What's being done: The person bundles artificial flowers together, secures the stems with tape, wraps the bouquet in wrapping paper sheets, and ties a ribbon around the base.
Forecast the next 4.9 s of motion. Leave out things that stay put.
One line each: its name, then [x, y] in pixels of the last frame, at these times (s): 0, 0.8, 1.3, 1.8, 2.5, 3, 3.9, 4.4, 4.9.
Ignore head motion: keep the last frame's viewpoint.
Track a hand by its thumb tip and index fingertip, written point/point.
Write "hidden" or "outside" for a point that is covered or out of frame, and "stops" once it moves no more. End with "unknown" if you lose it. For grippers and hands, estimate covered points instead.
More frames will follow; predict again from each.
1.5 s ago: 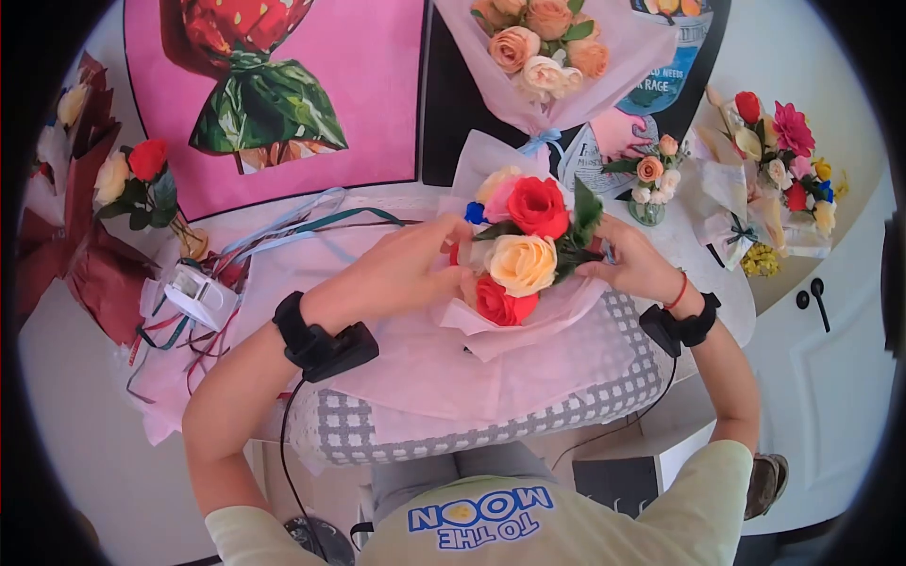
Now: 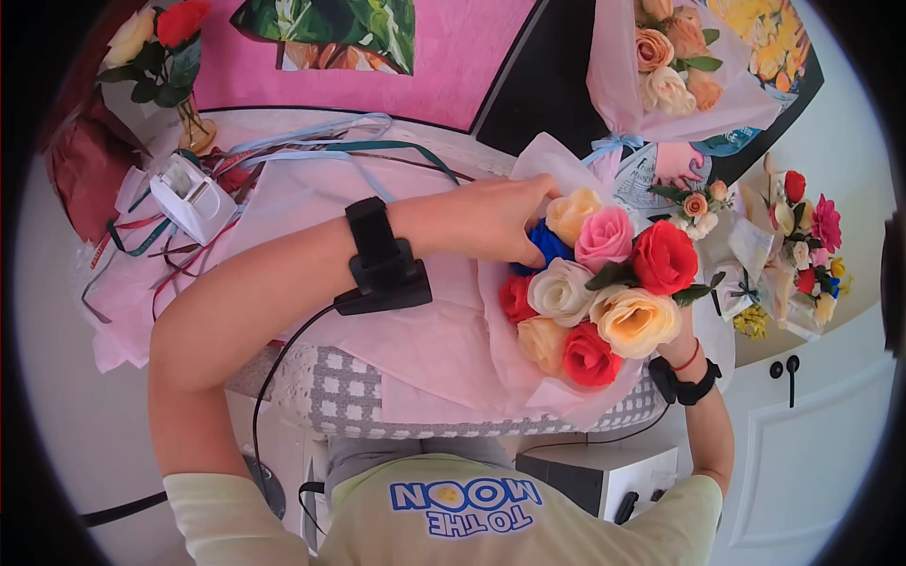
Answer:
multicolored rose bouquet in pink wrapping paper: [595, 283] [586, 286] [588, 293] [591, 294] [596, 305] [589, 302] [562, 294] [562, 311] [570, 158]
left hand: [528, 258]/[549, 199] [555, 223]/[546, 212] [555, 216]/[559, 197] [575, 249]/[603, 216] [567, 268]/[614, 225] [559, 260]/[599, 230] [458, 224]/[477, 183] [481, 195]/[465, 204] [377, 59]/[418, 77]
right hand: [626, 311]/[631, 285] [628, 309]/[633, 284] [642, 311]/[641, 277] [660, 323]/[657, 293] [655, 341]/[643, 327] [649, 349]/[642, 334] [652, 318]/[649, 294] [654, 323]/[652, 299] [655, 310]/[668, 274]

